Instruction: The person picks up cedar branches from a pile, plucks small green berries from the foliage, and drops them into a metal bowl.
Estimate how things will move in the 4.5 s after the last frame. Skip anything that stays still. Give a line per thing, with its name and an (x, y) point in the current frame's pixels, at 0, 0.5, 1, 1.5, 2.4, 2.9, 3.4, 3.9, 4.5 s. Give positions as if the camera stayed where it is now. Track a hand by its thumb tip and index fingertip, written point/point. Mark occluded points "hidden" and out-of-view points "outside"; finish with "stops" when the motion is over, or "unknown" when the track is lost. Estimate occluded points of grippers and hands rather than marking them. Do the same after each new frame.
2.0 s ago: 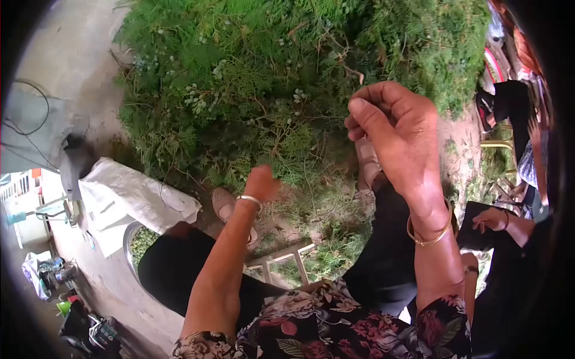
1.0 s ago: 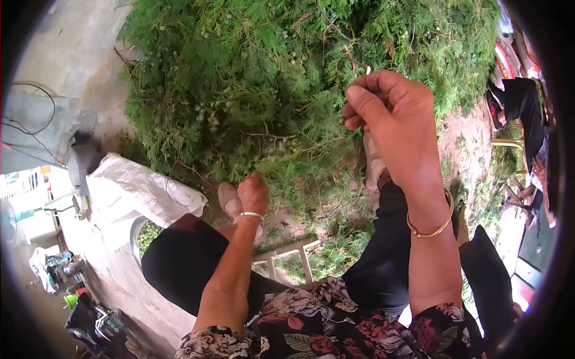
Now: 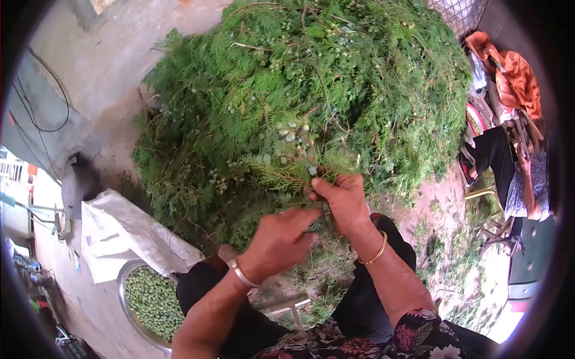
cedar branch with berries: (301, 166) (271, 183) (303, 181) (307, 186) (308, 187) (321, 186) (315, 190) (310, 190) (326, 188)
left hand: (311, 234)/(318, 214) (292, 202)/(283, 196) (289, 190)/(290, 191) (298, 191)/(300, 193) (303, 200)/(297, 204) (281, 188)/(289, 192) (287, 189)/(299, 187) (296, 201)/(308, 199) (319, 209)/(319, 207)
right hand: (314, 181)/(313, 182) (298, 206)/(296, 197) (312, 200)/(310, 196) (312, 202)/(312, 196) (316, 202)/(314, 199) (325, 190)/(321, 188) (335, 197)/(330, 190) (316, 188)/(318, 187) (324, 189)/(323, 189)

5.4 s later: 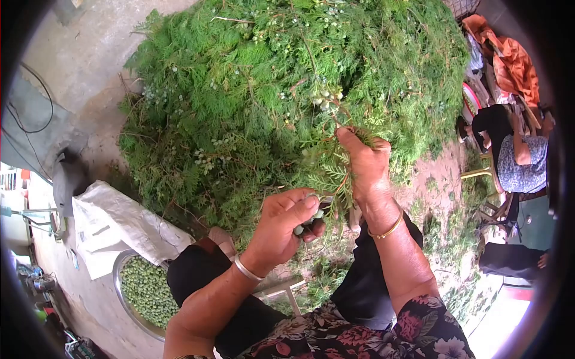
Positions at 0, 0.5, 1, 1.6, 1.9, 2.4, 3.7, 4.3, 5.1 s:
cedar branch with berries: (334, 148) (370, 130) (352, 144) (315, 164) (329, 164) (311, 168) (290, 162) (287, 176) (314, 182)
handful of green berries: (308, 220) (278, 214) hidden hidden hidden hidden hidden hidden hidden
left hand: (315, 197)/(325, 203) (279, 191)/(289, 193) (138, 301)/(129, 290) (238, 227)/(233, 179) (274, 188)/(283, 145) (247, 152)/(273, 136) (262, 162)/(280, 155) (279, 177)/(274, 149) (251, 163)/(265, 164)
right hand: (342, 130)/(339, 131) (381, 109)/(376, 111) (370, 134)/(360, 141) (325, 185)/(319, 178) (323, 192)/(317, 181) (311, 202)/(305, 184) (308, 170)/(309, 167) (302, 183)/(303, 182) (331, 184)/(330, 181)

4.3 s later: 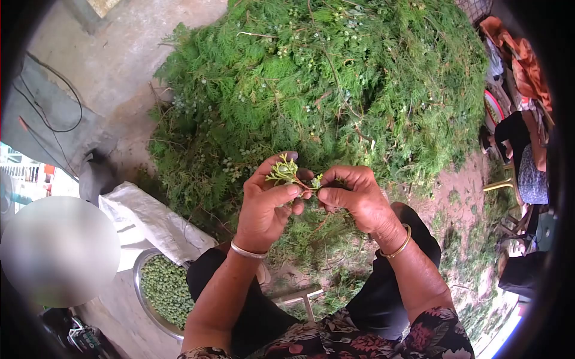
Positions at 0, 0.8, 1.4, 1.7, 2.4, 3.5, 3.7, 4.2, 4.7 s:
cedar branch with berries: (305, 186) (330, 192) (321, 202) (319, 202) (311, 198) (343, 187) (368, 177) (396, 171) (378, 176)
handful of green berries: hidden (280, 195) (280, 198) hidden hidden (275, 183) (229, 184) hidden hidden
left hand: (297, 187)/(294, 161) (273, 173)/(286, 174) (283, 169)/(304, 180) (293, 180)/(298, 179) (275, 179)/(275, 176) (273, 174)/(279, 172) (218, 173)/(224, 169) (148, 291)/(139, 287) (303, 180)/(310, 194)
right hand: (319, 193)/(320, 192) (345, 195)/(344, 192) (337, 205)/(340, 203) (336, 203)/(338, 197) (331, 197)/(334, 193) (357, 164)/(354, 165) (392, 138)/(386, 143) (425, 133)/(420, 137) (390, 147)/(379, 144)

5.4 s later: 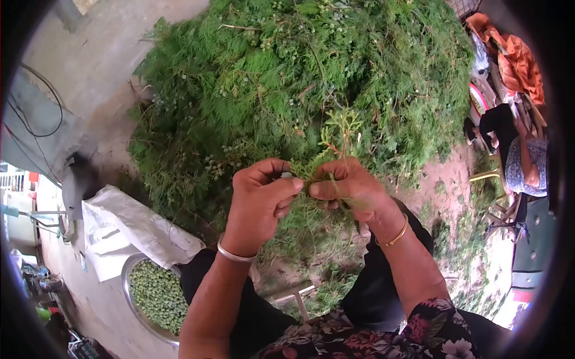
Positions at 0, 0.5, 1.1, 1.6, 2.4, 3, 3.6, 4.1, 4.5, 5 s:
cedar branch with berries: (325, 166) (357, 157) (382, 150) (343, 160) (330, 161) (397, 162) (407, 180) hidden hidden hidden
left hand: (299, 181)/(292, 175) (237, 167)/(246, 156) (310, 170)/(313, 182) (318, 181)/(313, 177) (303, 185)/(298, 187) (128, 200)/(135, 198) (129, 293)/(126, 290) (257, 262)/(248, 248) (313, 244)/(300, 241) (335, 279)/(335, 272)
right hand: (310, 190)/(312, 190) (352, 172)/(347, 169) (387, 156)/(380, 167) (325, 184)/(324, 170) (329, 196)/(332, 198) (403, 146)/(394, 147) (416, 163)/(410, 162) (449, 297)/(461, 291) (434, 189)/(433, 176) (405, 181)/(402, 177)

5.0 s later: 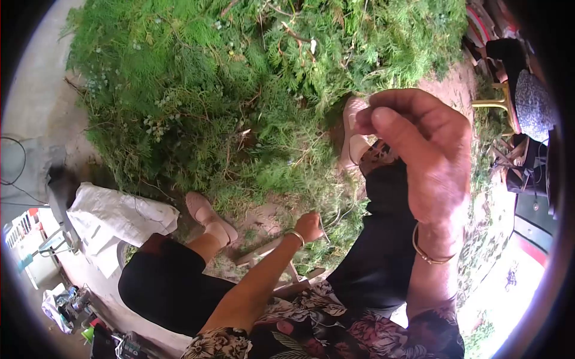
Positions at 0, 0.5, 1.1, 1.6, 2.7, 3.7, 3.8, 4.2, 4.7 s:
leafy cedar sprig: hidden (314, 108) (295, 137) (287, 266) (273, 234) (221, 324) (228, 314) outside hidden
left hand: (318, 229)/(318, 220) (301, 174)/(303, 150) (269, 156)/(269, 156) (317, 207)/(317, 198) (317, 217)/(316, 217) (206, 290)/(214, 279) (270, 279)/(268, 271) (286, 199)/(268, 191) (219, 167)/(226, 170)
right hand: (387, 113)/(380, 104) (399, 123)/(392, 113) (355, 145)/(358, 115) (321, 217)/(326, 203) (328, 212)/(311, 199) (254, 183)/(260, 196) (258, 166)/(268, 184) (264, 151)/(291, 176) (237, 165)/(262, 164)

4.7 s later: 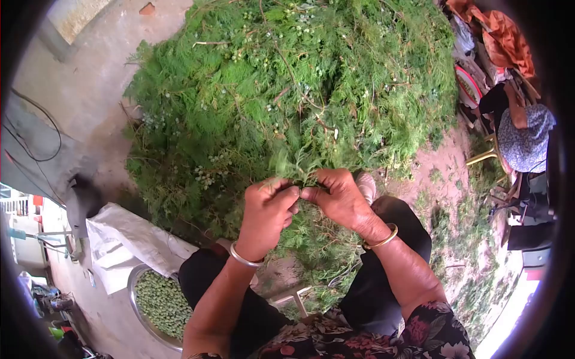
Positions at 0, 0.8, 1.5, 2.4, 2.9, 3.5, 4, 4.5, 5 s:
leafy cedar sprig: (301, 175) (296, 186) (298, 209) (336, 201) (316, 182) (309, 190) (313, 235) hidden hidden
small green berries: hidden hidden hidden (248, 192) (224, 185) (203, 177) hidden hidden hidden
left hand: (297, 190)/(298, 193) (260, 183)/(269, 184) (274, 194)/(277, 183) (232, 174)/(255, 177) (305, 203)/(302, 198) (196, 168)/(209, 165) (156, 211)/(165, 212) (152, 321)/(152, 319) (221, 228)/(226, 199)
right hand: (303, 192)/(314, 193) (310, 185)/(333, 195) (308, 195)/(325, 204) (337, 157)/(319, 164) (315, 174)/(302, 174) (309, 191)/(310, 189) (319, 225)/(323, 221) (298, 245)/(289, 226) (353, 184)/(358, 177)

